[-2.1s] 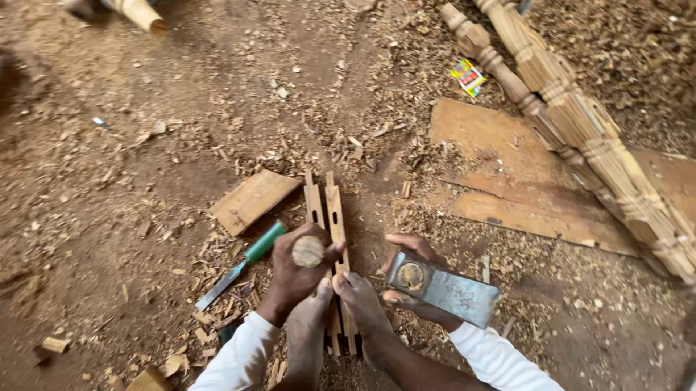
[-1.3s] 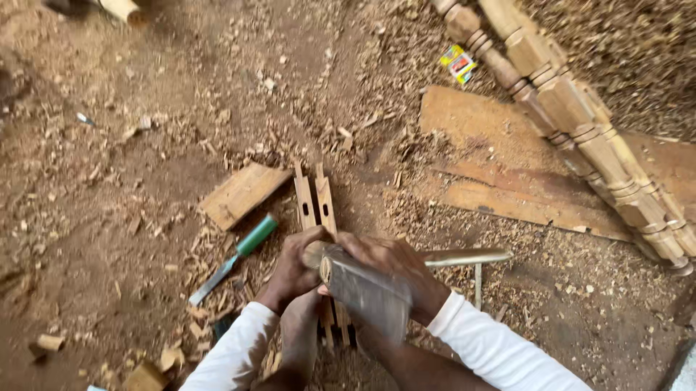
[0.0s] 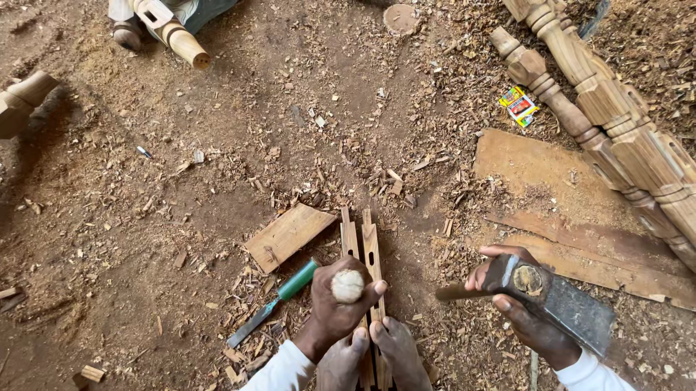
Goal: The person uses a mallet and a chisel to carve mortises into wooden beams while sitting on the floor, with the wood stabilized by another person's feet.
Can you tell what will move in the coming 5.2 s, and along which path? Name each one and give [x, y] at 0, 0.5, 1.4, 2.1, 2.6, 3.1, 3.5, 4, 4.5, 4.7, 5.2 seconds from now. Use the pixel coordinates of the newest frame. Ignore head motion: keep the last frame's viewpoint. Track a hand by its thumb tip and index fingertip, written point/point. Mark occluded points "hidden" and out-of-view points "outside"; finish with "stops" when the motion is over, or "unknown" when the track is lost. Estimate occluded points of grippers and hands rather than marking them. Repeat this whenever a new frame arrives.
steel adze-shaped hammer with wooden handle: [538, 293] [527, 310] [475, 343] [429, 320] [513, 319] [507, 321] [539, 365] [537, 367] [493, 323] [518, 315] [508, 310]
chisel with bright green handle and dark narrow blade: [348, 288] [361, 302] [359, 297] [353, 287] [368, 296] [375, 297] [367, 296] [377, 302] [351, 295] [340, 284] [361, 279]
left hand: [387, 286]/[366, 291] [391, 298]/[375, 303] [387, 293]/[377, 286] [371, 278]/[371, 281] [396, 293]/[385, 267] [401, 293]/[394, 282] [394, 294]/[383, 268] [400, 297]/[399, 282] [391, 286]/[386, 280] [370, 269]/[355, 256] [384, 283]/[364, 251]
right hand: [491, 296]/[483, 252] [465, 313]/[463, 256] [391, 365]/[396, 273] [369, 345]/[361, 281] [443, 324]/[451, 271] [434, 330]/[440, 267] [445, 380]/[454, 280] [460, 385]/[436, 276] [424, 351]/[427, 273] [455, 329]/[457, 268] [457, 321]/[456, 270]

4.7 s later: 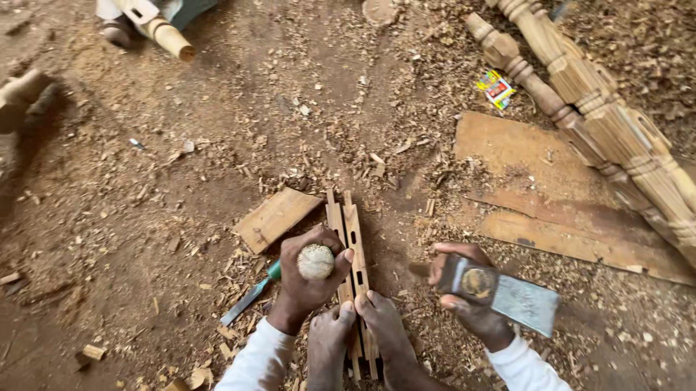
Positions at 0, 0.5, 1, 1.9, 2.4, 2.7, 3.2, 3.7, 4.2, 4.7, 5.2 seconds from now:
steel adze-shaped hammer with wooden handle: [492, 291] [481, 286] [488, 292] [490, 288] [490, 287] [490, 289] [486, 287] [481, 286] [457, 289] [366, 283] [382, 293]
chisel with bright green handle and dark narrow blade: [316, 264] [312, 275] [280, 269] [300, 254] stops
chisel with green handle and flat blue-marked blade: [257, 290] [257, 290] [257, 290] [267, 273] [306, 229] [315, 244] [303, 269] [310, 271] [324, 276] [322, 270] [328, 271]
left hand: [349, 251]/[333, 237] [365, 265]/[345, 234] [346, 253]/[331, 247] [290, 260]/[279, 246] [323, 237]/[318, 218] [343, 242]/[327, 227] [338, 257]/[325, 262] [346, 262]/[334, 267] [355, 267]/[347, 271] [339, 279]/[338, 247] [331, 263]/[349, 258]
right hand: [432, 306]/[436, 248] [433, 298]/[434, 250] [437, 297]/[439, 252] [436, 297]/[439, 249] [438, 296]/[441, 249] [432, 297]/[436, 249] [436, 298]/[436, 248] [431, 296]/[432, 248] [404, 295]/[409, 246] [344, 284]/[334, 231] [336, 299]/[334, 233]

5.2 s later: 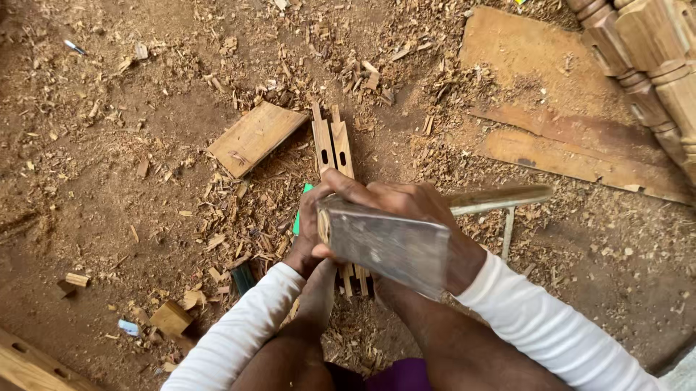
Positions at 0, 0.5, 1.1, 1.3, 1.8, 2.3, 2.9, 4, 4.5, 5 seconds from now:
steel adze-shaped hammer with wooden handle: [386, 239] [392, 232] [470, 217] [470, 220] [431, 215] [366, 212] [455, 234] [471, 210] [431, 243] [436, 226]
chisel with green handle and flat blue-marked blade: [325, 213] [333, 214] [312, 204] [309, 204] [326, 210] [318, 202] [309, 193] [358, 191] [349, 202] [352, 207]
left hand: [327, 201]/[346, 195] [364, 220]/[355, 201] [345, 193]/[332, 201] [342, 193]/[330, 201] [354, 206]/[342, 203] [313, 199]/[337, 202] [347, 190]/[339, 189] [382, 191]/[375, 184] [366, 215]/[368, 189] [366, 211]/[365, 199]
right hand: [335, 246]/[330, 173] [349, 239]/[354, 204] [408, 242]/[411, 175] [409, 243]/[410, 175] [357, 236]/[364, 157] [330, 235]/[321, 164] [359, 223]/[367, 194] [409, 222]/[415, 158] [354, 243]/[361, 169] [357, 233]/[370, 158]

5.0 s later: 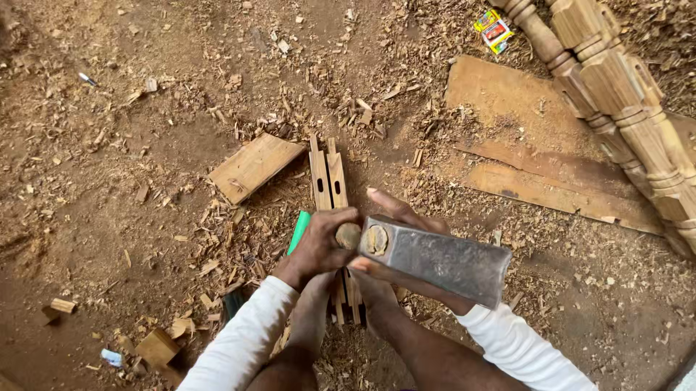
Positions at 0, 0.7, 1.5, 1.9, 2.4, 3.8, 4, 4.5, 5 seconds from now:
steel adze-shaped hammer with wooden handle: [430, 257] [392, 239] [413, 252] [414, 256] [478, 244] [474, 246] [459, 244] [408, 257] [494, 251]
chisel with bright green handle and dark narrow blade: [297, 238] [297, 238] [297, 238] [297, 238] [297, 238] [297, 215] [316, 228] [326, 221] [313, 204]
chisel with green handle and flat blue-marked blade: [348, 236] [336, 231] [342, 236] [321, 222] [227, 234] stops
left hand: [362, 239]/[361, 227] [352, 244]/[353, 215] [363, 244]/[355, 228] [353, 225]/[345, 213] [295, 208]/[283, 183] [337, 210]/[318, 215] [349, 226]/[335, 223] [352, 226]/[344, 214] [328, 207]/[316, 185]
right hand: [354, 263]/[369, 191] [346, 249]/[356, 185] [353, 269]/[364, 197] [353, 255]/[356, 197] [346, 246]/[360, 242] [426, 258]/[428, 200] [404, 257]/[411, 190] [355, 279]/[357, 217] [449, 265]/[449, 198]

